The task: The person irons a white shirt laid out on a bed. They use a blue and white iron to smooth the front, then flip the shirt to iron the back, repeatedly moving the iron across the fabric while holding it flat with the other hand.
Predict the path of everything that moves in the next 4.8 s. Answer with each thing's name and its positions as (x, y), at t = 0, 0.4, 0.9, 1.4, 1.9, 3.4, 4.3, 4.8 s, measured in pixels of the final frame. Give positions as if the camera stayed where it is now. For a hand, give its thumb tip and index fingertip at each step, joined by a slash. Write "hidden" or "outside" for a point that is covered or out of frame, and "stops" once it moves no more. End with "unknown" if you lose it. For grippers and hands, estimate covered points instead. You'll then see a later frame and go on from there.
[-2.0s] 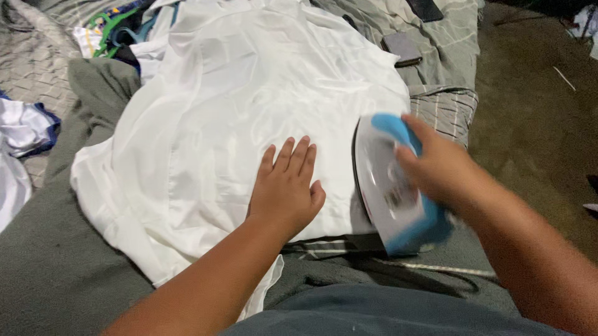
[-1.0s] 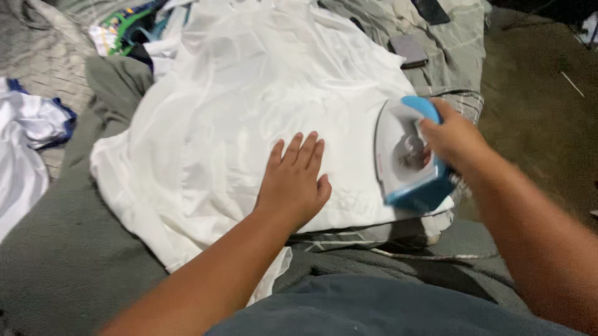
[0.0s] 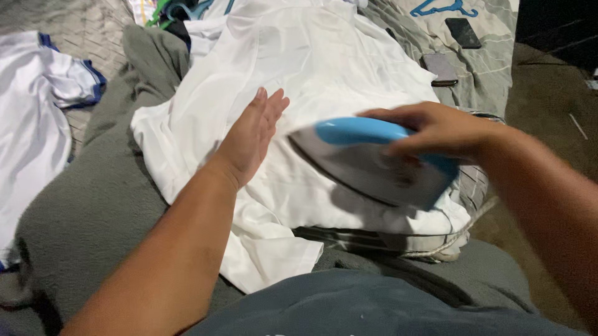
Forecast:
blue and white iron: (383, 163) (414, 164) (424, 173) (373, 160) (375, 165) (355, 189) (369, 168) (371, 156)
left hand: (260, 92)/(281, 94) (263, 92)/(288, 94) (257, 89)/(286, 95) (263, 96)/(292, 100) (265, 96)/(291, 101) (264, 97)/(294, 103) (269, 97)/(297, 102) (273, 100)/(301, 102)
right hand: (387, 159)/(367, 118) (417, 162)/(401, 125) (429, 167)/(404, 133) (382, 156)/(356, 122) (386, 162)/(353, 126) (361, 194)/(351, 145) (367, 146)/(377, 102) (364, 128)/(364, 89)

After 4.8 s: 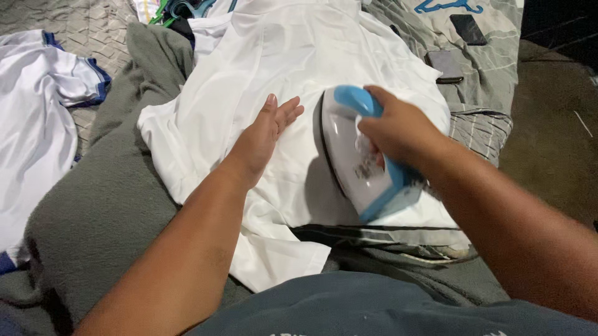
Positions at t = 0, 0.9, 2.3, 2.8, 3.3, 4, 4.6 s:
blue and white iron: (368, 154) (370, 149) (334, 137) (318, 197) (326, 210) (326, 193) (294, 193)
left hand: (271, 97)/(299, 99) (269, 95)/(296, 99) (223, 78)/(246, 76) (215, 72)/(244, 76) (208, 71)/(239, 76) (208, 67)/(240, 71) (215, 74)/(242, 79)
right hand: (362, 126)/(362, 87) (364, 121)/(368, 89) (334, 126)/(318, 79) (333, 215)/(303, 152) (340, 247)/(297, 185) (324, 205)/(318, 145) (274, 187)/(285, 135)

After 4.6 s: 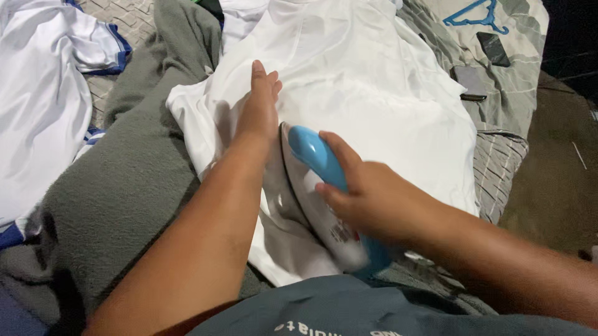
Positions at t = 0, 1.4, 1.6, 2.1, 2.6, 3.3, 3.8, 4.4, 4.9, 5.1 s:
blue and white iron: (332, 198) (437, 168) (412, 180) (424, 194) (424, 194) (425, 200) (437, 219) (441, 219) (441, 170) (447, 202)
left hand: (256, 65)/(276, 74) (274, 68)/(283, 76) (299, 92)/(289, 92) (318, 135)/(315, 106) (373, 172)/(371, 135) (363, 176)/(363, 143) (361, 175)/(362, 142) (366, 163)/(355, 138) (391, 171)/(392, 141) (391, 172)/(393, 141)
right hand: (316, 189)/(326, 137) (443, 136)/(451, 113) (421, 145)/(423, 112) (425, 165)/(445, 129) (437, 160)/(457, 133) (422, 160)/(425, 134) (435, 187)/(434, 151) (443, 189)/(446, 155) (447, 134)/(450, 107) (453, 172)/(458, 141)

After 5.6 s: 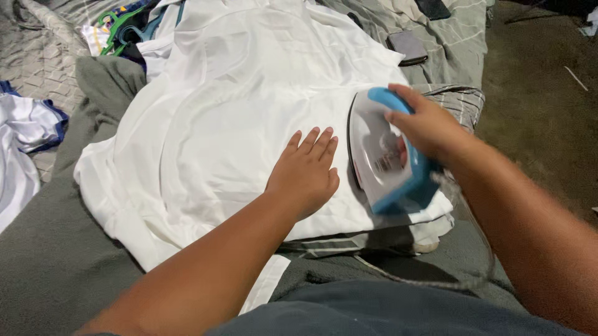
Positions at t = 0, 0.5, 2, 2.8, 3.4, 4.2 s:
blue and white iron: (389, 151) (401, 154) (424, 155) (441, 158) (374, 145) (360, 146)
left hand: (333, 171)/(332, 138) (336, 172)/(339, 141) (377, 177)/(384, 143) (380, 167)/(389, 136) (344, 148)/(322, 112) (316, 140)/(297, 109)
right hand: (385, 117)/(389, 88) (401, 117)/(403, 91) (431, 136)/(429, 102) (447, 138)/(459, 106) (371, 118)/(370, 76) (361, 126)/(353, 81)

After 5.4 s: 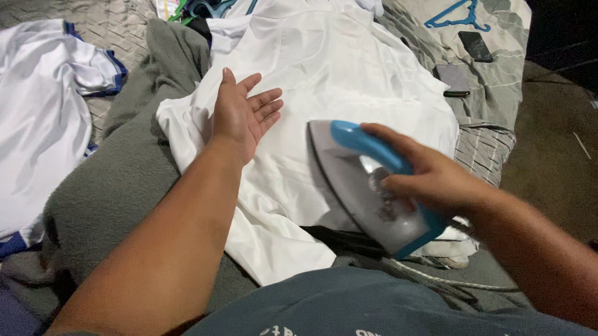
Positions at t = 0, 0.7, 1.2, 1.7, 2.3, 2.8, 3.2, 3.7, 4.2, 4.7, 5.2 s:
blue and white iron: (374, 187) (324, 208) (324, 202) (360, 154) (362, 160) (369, 189) (379, 182) (472, 188) (449, 180) (501, 171) (515, 168)
plain white shirt: (316, 117) (316, 117) (316, 117) (316, 117) (316, 117) (316, 117) (316, 117) (316, 117) (316, 117) (316, 117) (320, 134)
left hand: (224, 72)/(259, 77) (223, 74)/(255, 70) (230, 72)/(258, 70) (309, 140)/(310, 116) (309, 139)/(309, 113) (311, 140)/(311, 113) (309, 139)/(306, 111) (307, 138)/(303, 111) (302, 138)/(302, 110) (301, 139)/(300, 110) (209, 123)/(167, 119)
right hand: (384, 187)/(367, 121) (347, 251)/(303, 190) (347, 238)/(314, 177) (364, 137)/(357, 86) (364, 141)/(362, 91) (373, 183)/(367, 126) (386, 178)/(378, 124) (467, 179)/(469, 130) (431, 179)/(431, 119) (502, 156)/(535, 135) (420, 208)/(422, 168)

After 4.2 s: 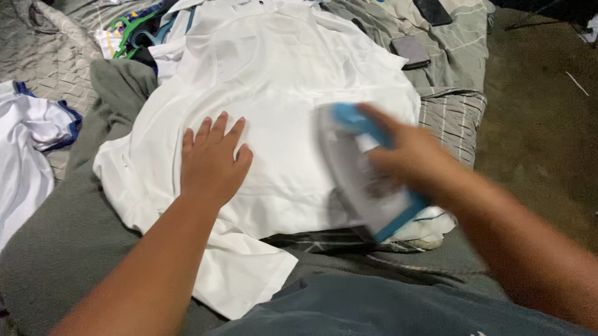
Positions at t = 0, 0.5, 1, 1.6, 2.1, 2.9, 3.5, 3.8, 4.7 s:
blue and white iron: (368, 172) (467, 136) (460, 136) (460, 136) (460, 136) (453, 132) (380, 187) (373, 141) (393, 181)
plain white shirt: (267, 127) (267, 127) (274, 139) (277, 139) (267, 169) (259, 157) stops
left hand: (244, 150)/(241, 121) (244, 152)/(237, 122) (151, 154)/(110, 159) (112, 142)/(96, 138) (70, 196)/(36, 159) (339, 166)/(331, 131) (328, 172)/(321, 138) stops
right hand: (371, 168)/(364, 104) (467, 119)/(496, 91) (383, 194)/(378, 153) (379, 211)/(359, 186) (361, 251)/(342, 242) (455, 122)/(474, 98) (384, 176)/(391, 129) (379, 123)/(383, 82) (400, 174)/(406, 125)

